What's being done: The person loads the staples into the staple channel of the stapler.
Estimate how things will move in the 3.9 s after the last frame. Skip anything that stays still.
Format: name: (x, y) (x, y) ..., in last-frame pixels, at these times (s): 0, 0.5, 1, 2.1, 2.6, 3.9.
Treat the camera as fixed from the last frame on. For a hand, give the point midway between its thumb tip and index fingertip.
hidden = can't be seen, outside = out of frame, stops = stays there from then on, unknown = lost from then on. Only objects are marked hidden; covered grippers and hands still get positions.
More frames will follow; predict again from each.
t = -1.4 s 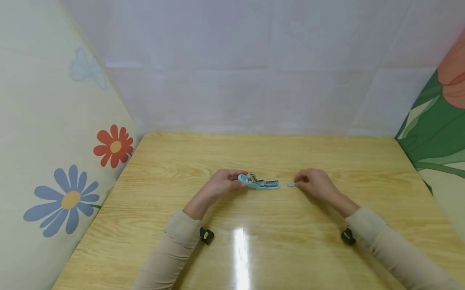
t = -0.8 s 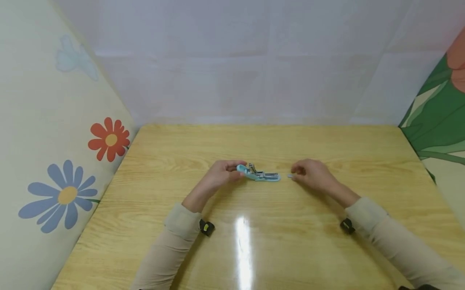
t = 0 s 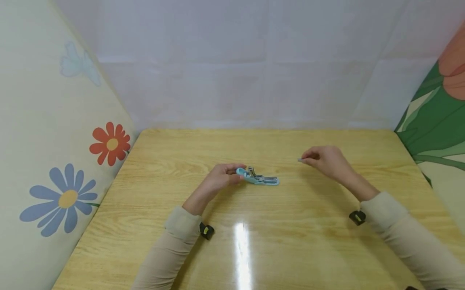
small strip of staples: (300, 160) (297, 156) (286, 155) (273, 176) (272, 179) hidden
right hand: (285, 160) (283, 156) (271, 155) (261, 176) stops

